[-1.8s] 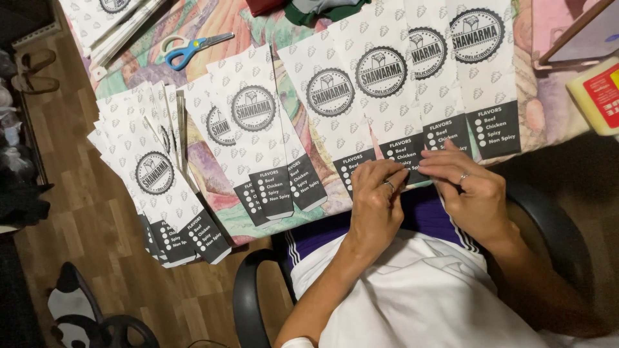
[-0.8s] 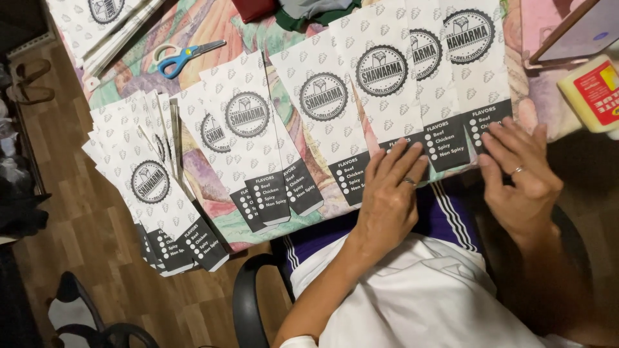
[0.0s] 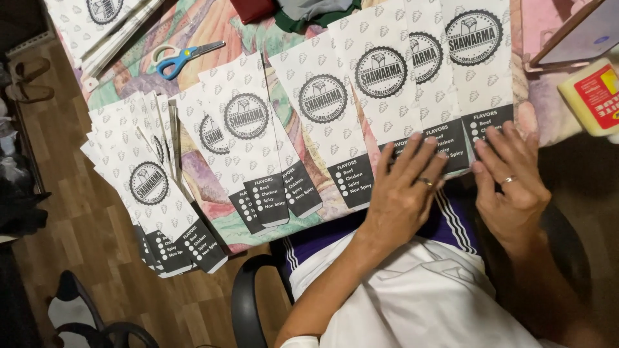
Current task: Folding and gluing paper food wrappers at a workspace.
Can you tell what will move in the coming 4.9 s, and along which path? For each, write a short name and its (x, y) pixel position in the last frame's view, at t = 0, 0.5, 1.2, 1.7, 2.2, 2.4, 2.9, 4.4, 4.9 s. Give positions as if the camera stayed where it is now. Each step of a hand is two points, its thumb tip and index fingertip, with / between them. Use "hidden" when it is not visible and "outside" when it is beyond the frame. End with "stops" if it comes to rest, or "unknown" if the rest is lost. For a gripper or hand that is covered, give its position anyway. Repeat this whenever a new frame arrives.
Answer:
shawarma paper wrapper: (330, 122) (330, 122) (343, 109) stops
shawarma paper wrapper: (288, 155) (288, 155) (288, 155) (288, 155) (288, 155) (288, 155) (288, 155) (285, 144) (320, 125)
shawarma paper wrapper: (251, 139) (251, 139) (251, 139) (251, 139) (251, 139) (251, 139) (251, 139) (251, 137) (287, 128)
left hand: (439, 178)/(442, 155) (403, 175)/(403, 152) (376, 172)/(365, 147) (369, 195)/(367, 182) (371, 204)/(367, 196) (371, 203)/(367, 198) (373, 195)/(367, 190) (306, 199)/(300, 171) (340, 190)/(330, 167)
right hand: (477, 158)/(476, 144) (442, 168)/(438, 157) (400, 183)/(397, 170) (398, 184)/(395, 174) (374, 198)/(374, 194) (375, 197)/(375, 194) (376, 191)/(378, 190) (373, 191)/(364, 177) (369, 192)/(362, 175)

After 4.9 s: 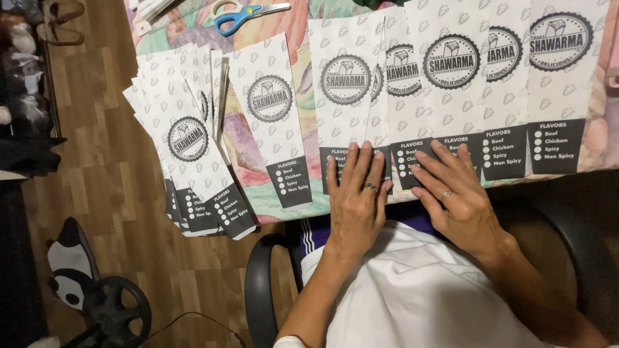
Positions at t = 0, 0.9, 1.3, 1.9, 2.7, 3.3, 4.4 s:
shawarma paper wrapper: (379, 109) (365, 108) stops
shawarma paper wrapper: (344, 106) (316, 116) (317, 116) (317, 116) (317, 116) (317, 116) (322, 118)
left hand: (384, 180)/(381, 154) (342, 185)/(341, 167) (373, 205)/(369, 195) (368, 194)/(368, 191) (372, 193)/(379, 177) (380, 195)/(381, 179) (343, 204)/(338, 186)
right hand: (415, 187)/(413, 168) (377, 200)/(369, 182) (377, 202)/(379, 196) (383, 193)/(385, 194) (413, 192)/(410, 182) (380, 197)/(379, 190) (380, 196)/(366, 192)

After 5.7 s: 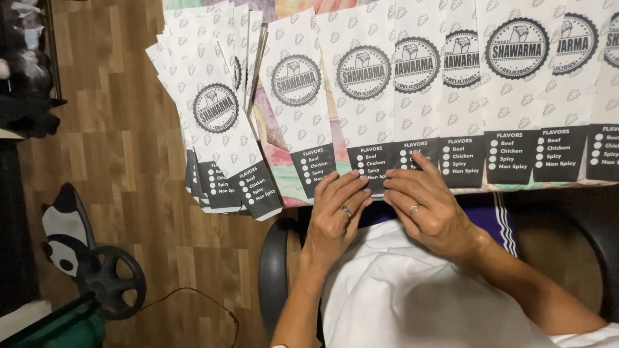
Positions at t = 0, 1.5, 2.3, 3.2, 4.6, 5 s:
shawarma paper wrapper: (366, 101) (369, 100) (376, 102) stops
shawarma paper wrapper: (302, 105) (310, 105) (326, 107) (325, 104) (336, 105) (336, 105)
left hand: (373, 198)/(371, 192) (334, 193)/(344, 167) (326, 198)/(349, 178) (333, 205)/(332, 195) (270, 180)/(256, 175) (256, 176)/(236, 171)
right hand: (384, 197)/(385, 195) (388, 195)/(368, 186) (386, 196)/(365, 188) (349, 204)/(343, 197) (345, 195)/(342, 196) (345, 195)/(342, 198)

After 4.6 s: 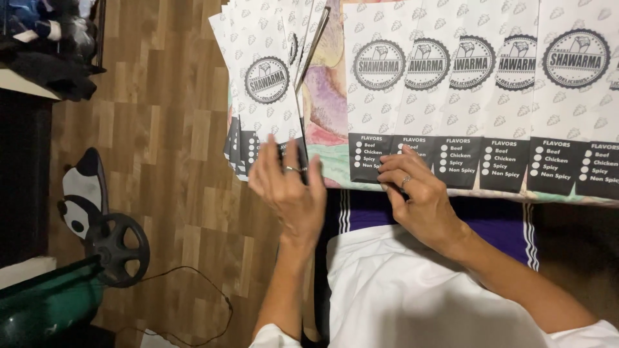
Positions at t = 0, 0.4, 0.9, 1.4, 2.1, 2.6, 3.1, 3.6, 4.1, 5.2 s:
shawarma paper wrapper: (271, 104) (272, 103) (299, 88) (348, 96) (330, 93) (326, 97) (328, 97) (332, 94) (378, 87) (378, 87)
left hand: (312, 153)/(300, 146) (295, 150)/(278, 142) (307, 146)/(301, 134) (358, 153)/(344, 131) (317, 173)/(319, 165) (322, 186)/(320, 177) (319, 176)/(316, 173) (316, 173)/(318, 169) (344, 182)/(367, 178) outside
right hand: (381, 180)/(379, 180) (381, 180)/(379, 181) (381, 180)/(380, 180) (381, 182)/(379, 181) (385, 184)/(373, 181) (327, 186)/(331, 181) (333, 176)/(338, 178) (336, 177)/(339, 177) (518, 184)/(521, 182) outside

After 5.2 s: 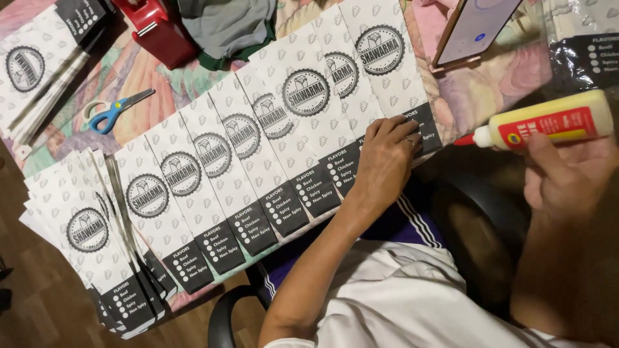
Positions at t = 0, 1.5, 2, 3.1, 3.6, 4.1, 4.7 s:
glue bottle with red tip: (546, 123) (524, 138) (491, 145) (489, 146) (435, 171) (469, 159) (472, 154)
left hand: (417, 142)/(417, 141) (423, 151)/(419, 135) (397, 158)/(417, 137) (383, 167)/(383, 161) (388, 186)/(383, 156) (385, 171)/(384, 155) (369, 173)/(382, 157)
right hand: (530, 134)/(575, 105) (507, 144)/(547, 132) (481, 151)/(515, 137) (481, 152)/(509, 145) (424, 178)/(449, 161) (460, 165)/(490, 152) (465, 159)/(494, 146)

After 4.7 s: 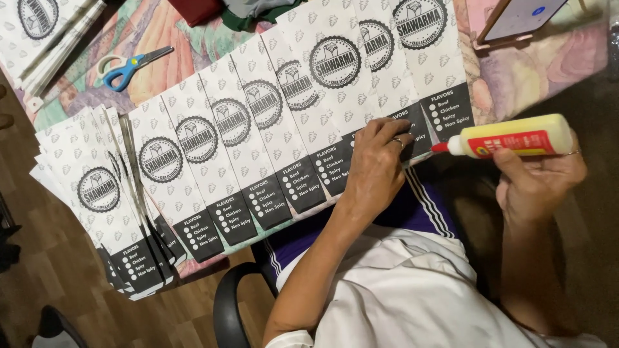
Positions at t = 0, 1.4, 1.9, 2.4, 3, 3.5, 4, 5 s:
glue bottle with red tip: (511, 139) (474, 150) (441, 158) (475, 147) (387, 176) (433, 162) (400, 172) (351, 191)
left hand: (395, 153)/(411, 136) (377, 170)/(369, 156) (356, 171)/(369, 154) (336, 175)/(340, 164) (343, 202)/(331, 175) (337, 188)/(331, 178) (321, 191)/(331, 176) (308, 220)/(295, 195)
right hand: (499, 145)/(533, 133) (461, 161)/(496, 145) (428, 167)/(456, 152) (465, 156)/(486, 138) (378, 190)/(394, 167) (422, 173)/(451, 147) (389, 184)/(409, 164) (342, 206)/(351, 185)

